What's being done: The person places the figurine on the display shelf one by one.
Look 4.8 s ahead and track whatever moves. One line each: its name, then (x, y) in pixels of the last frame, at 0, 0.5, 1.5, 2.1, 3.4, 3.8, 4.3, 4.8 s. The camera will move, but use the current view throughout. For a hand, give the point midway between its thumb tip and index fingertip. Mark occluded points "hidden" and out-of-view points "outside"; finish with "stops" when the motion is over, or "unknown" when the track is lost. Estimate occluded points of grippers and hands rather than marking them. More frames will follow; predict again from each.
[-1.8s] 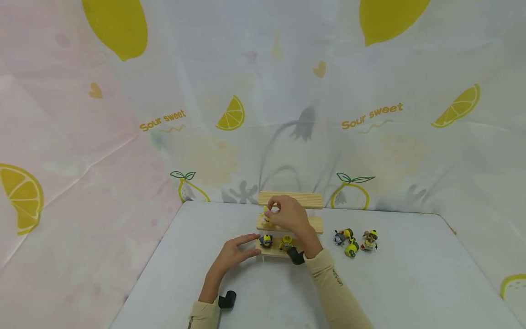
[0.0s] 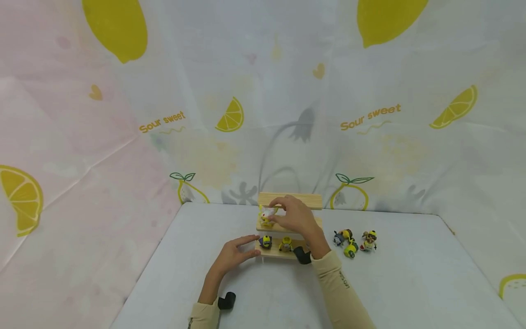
right hand: (264, 214) (277, 215) (306, 223) (319, 225) (339, 238) stops

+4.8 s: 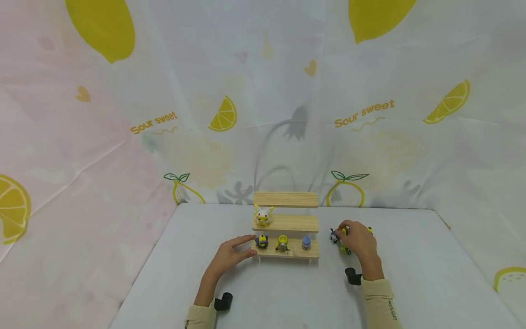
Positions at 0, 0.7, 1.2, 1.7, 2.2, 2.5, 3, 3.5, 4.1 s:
dark gray and white figurine: (334, 237) (335, 237) (336, 235) (336, 229) (334, 221) (329, 218) (310, 212) (294, 212) (285, 217)
right hand: (334, 234) (334, 233) (334, 231) (335, 223) (333, 216) (327, 211) (307, 205) (290, 206) (279, 210)

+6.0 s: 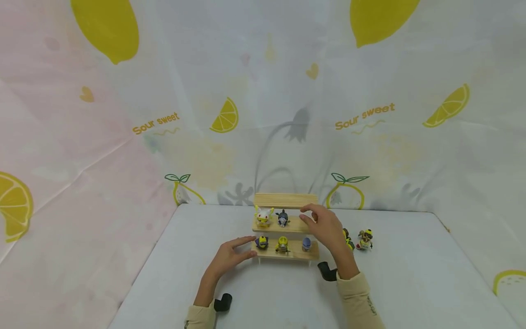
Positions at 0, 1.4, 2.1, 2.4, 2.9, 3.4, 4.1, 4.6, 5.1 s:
green and yellow figurine: (350, 245) (350, 245) (345, 250) (345, 251) (347, 246) (346, 239) (344, 228) (337, 219) (323, 213)
right hand: (296, 215) (338, 245) (341, 254) (342, 254) (340, 253) (338, 244) (338, 229) (331, 219) (317, 213)

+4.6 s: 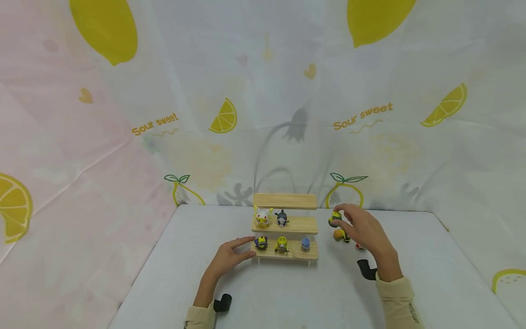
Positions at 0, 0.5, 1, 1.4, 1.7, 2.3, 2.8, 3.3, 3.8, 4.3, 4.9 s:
green and yellow figurine: (335, 218) (322, 213) (309, 215) (307, 218) stops
right hand: (330, 219) (316, 213) (303, 216) (299, 219) (298, 218) (298, 219) (300, 219) (308, 220) (319, 228) (333, 234) (341, 237)

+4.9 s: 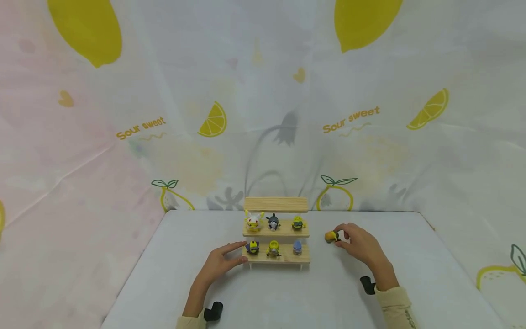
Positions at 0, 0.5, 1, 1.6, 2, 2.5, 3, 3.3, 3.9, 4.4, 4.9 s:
orange and black figurine: (332, 237) (332, 236) (332, 237) (331, 237) (330, 237) (329, 237) (329, 234) (329, 230) (324, 224) (322, 215) (312, 206)
right hand: (332, 239) (333, 241) (332, 244) (333, 244) (334, 242) (330, 240) (328, 238) (327, 234) (325, 228) (321, 216) (313, 207)

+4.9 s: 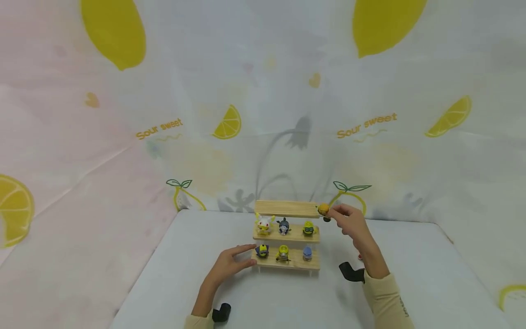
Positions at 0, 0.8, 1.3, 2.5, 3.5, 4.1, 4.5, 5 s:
orange and black figurine: (324, 211) (295, 197) (278, 196) (264, 205) stops
right hand: (325, 213) (295, 201) (277, 200) (264, 208) stops

